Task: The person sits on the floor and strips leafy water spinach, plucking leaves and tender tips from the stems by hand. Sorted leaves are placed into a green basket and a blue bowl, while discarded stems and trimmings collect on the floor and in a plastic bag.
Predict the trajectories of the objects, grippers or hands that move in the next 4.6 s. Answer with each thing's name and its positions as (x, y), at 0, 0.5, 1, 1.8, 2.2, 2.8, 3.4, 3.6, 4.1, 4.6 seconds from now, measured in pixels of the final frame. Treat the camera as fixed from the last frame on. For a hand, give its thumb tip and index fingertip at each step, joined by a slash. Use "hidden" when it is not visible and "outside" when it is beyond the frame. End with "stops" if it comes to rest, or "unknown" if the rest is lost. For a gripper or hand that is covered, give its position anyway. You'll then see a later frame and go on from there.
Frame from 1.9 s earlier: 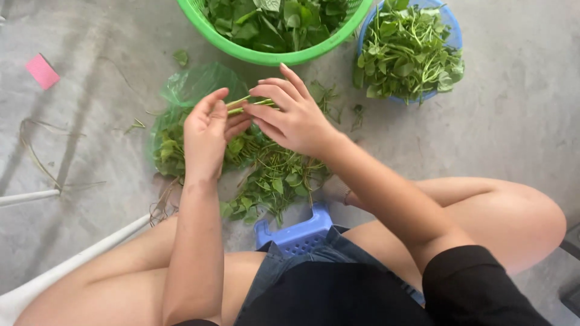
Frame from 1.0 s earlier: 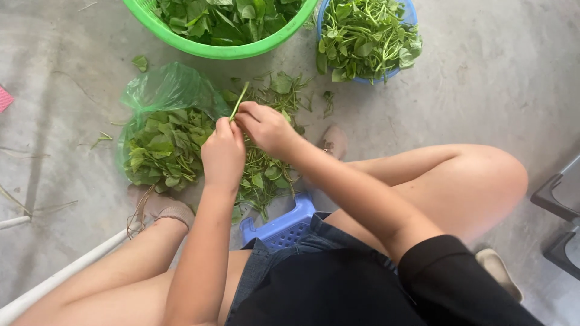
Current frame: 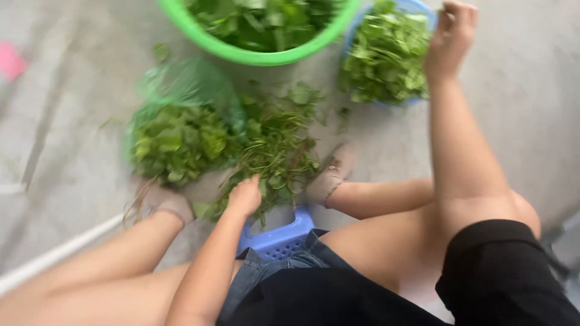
water spinach sprig: hidden hidden (180, 131) (268, 134) (282, 121) (264, 128) (274, 137) (249, 126) (263, 135) (269, 141)
left hand: (254, 187)/(253, 174) (207, 169)/(206, 172) (184, 141)/(190, 150) (263, 136)/(260, 132) (271, 131)/(266, 129) (211, 138)/(215, 137) (243, 140)/(244, 138) (170, 129)/(180, 132) (199, 129)/(198, 130) (232, 135)/(227, 139)
right hand: (443, 18)/(442, 11) (405, 68)/(404, 53) (368, 94)/(365, 83) (276, 145)/(277, 133) (289, 143)/(284, 143) (306, 132)/(301, 116) (304, 111)/(301, 104) (399, 67)/(389, 71) (315, 132)/(311, 120) (298, 144)/(299, 138)

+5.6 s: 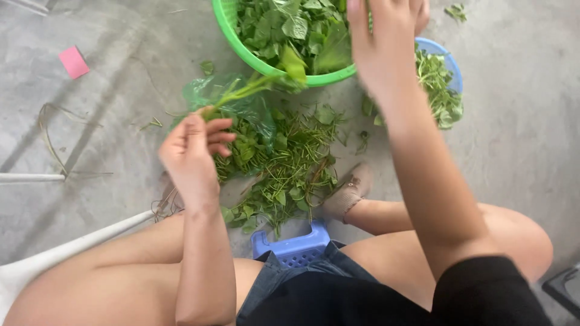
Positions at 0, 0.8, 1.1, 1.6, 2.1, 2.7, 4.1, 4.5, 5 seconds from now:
water spinach sprig: (254, 86) (314, 116) (336, 142) (341, 158) (402, 84) hidden hidden hidden hidden
water spinach sprig: hidden hidden hidden hidden hidden hidden (226, 125) (238, 121) (246, 128)
left hand: (195, 115)/(211, 107) (293, 142)/(293, 123) (295, 163)/(298, 157) (310, 162)/(305, 164) (263, 161)/(262, 155) (219, 169)/(217, 165) (194, 109)/(198, 109) (233, 111)/(227, 106) (233, 111)/(234, 104)

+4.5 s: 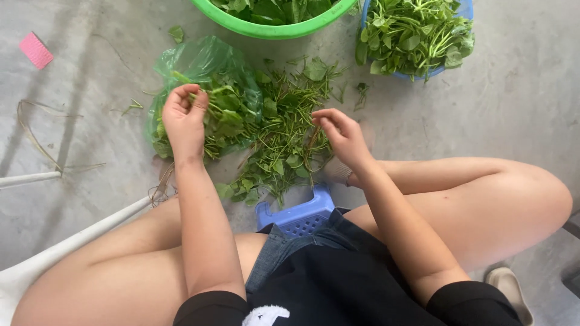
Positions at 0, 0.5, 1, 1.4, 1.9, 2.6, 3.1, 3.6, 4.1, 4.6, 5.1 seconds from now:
water spinach sprig: (214, 101) (222, 109) (278, 113) (290, 111) (302, 119) (282, 100) (284, 115) (274, 127) (284, 132) (291, 137) (261, 137)
left hand: (205, 91)/(198, 86) (203, 93)/(203, 84) (263, 88)/(256, 66) (288, 101)/(287, 94) (300, 109)/(298, 104) (293, 120)/(297, 116) (262, 131)/(261, 129) (239, 112)/(248, 114) (234, 95)/(255, 115) (254, 115)/(268, 132) (203, 116)/(230, 141)
right hand: (323, 119)/(315, 113) (244, 92)/(236, 75) (299, 74)/(275, 54) (293, 110)/(293, 94) (306, 122)/(303, 124) (302, 109)/(297, 106) (349, 107)/(343, 105) (301, 146)/(298, 134) (298, 148)/(299, 136) (306, 138)/(309, 132) (331, 116)/(319, 102)

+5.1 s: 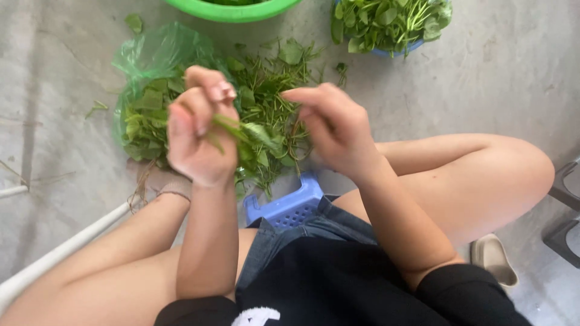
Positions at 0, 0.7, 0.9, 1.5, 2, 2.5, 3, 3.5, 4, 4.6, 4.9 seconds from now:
water spinach sprig: (237, 131) (243, 128) (199, 126) (251, 101) (269, 100) (272, 94) (253, 84) (306, 110) (333, 50) hidden hidden
left hand: (169, 112)/(204, 137) (225, 152)/(238, 144) (132, 137)/(171, 125) (219, 85)/(241, 68) (274, 107)/(270, 96) (280, 101)/(272, 102) (258, 89)/(256, 90) (278, 118)/(273, 98) (299, 120)/(284, 99) (198, 86)/(193, 91) (200, 87)/(197, 93)
right hand: (311, 104)/(298, 89) (285, 122)/(278, 127) (297, 87)/(300, 81) (257, 101)/(259, 86) (289, 97)/(285, 84) (280, 95)/(278, 95) (311, 120)/(308, 117) (307, 92)/(303, 95) (361, 32)/(359, 31) (414, 70)/(412, 71) (372, 103)/(368, 94)

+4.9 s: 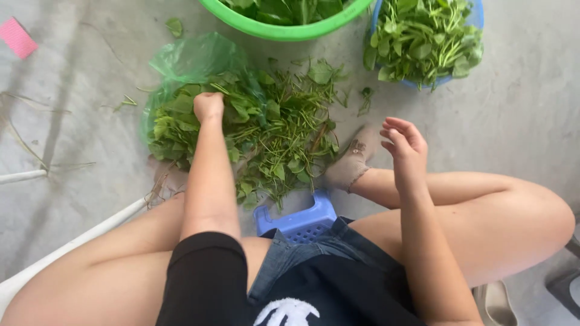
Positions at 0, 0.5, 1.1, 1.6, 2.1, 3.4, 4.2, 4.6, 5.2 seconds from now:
water spinach sprig: (222, 98) (218, 96) (274, 113) (293, 155) (294, 146) (308, 158) (317, 151) (292, 145) (287, 139)
left hand: (219, 92)/(215, 97) (225, 86)/(219, 91) (270, 105)/(266, 110) (285, 135)/(277, 139) (304, 137)/(291, 134) (289, 177)/(289, 174) (299, 161)/(297, 160) (249, 127)/(250, 122) (253, 129)/(257, 124)
right hand: (391, 133)/(387, 123) (408, 180)/(402, 166) (291, 145)/(274, 99) (321, 159)/(302, 151) (312, 167)/(309, 165) (349, 171)/(342, 139) (339, 141)/(340, 135) (397, 127)/(389, 117) (311, 163)/(312, 154)

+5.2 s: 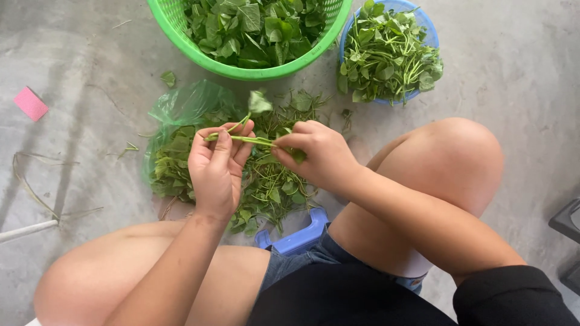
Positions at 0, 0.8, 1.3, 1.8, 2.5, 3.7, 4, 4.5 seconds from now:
water spinach sprig: (252, 138) (237, 96) (274, 139) (280, 146) (291, 118) hidden hidden hidden
water spinach sprig: hidden hidden hidden hidden hidden (230, 144) (238, 149) (253, 111)
left hand: (223, 132)/(226, 129) (204, 112)/(202, 110) (253, 134)/(260, 129) (268, 154)/(266, 149) (196, 91)/(195, 96) (255, 215)/(253, 206) (258, 204)/(258, 187) (259, 153)/(248, 140)
right hand: (276, 156)/(276, 147) (295, 123)/(290, 126) (277, 154)/(274, 136) (286, 152)/(287, 145) (296, 120)/(298, 124) (249, 155)/(241, 148) (256, 168)/(251, 159) (262, 141)/(254, 135)

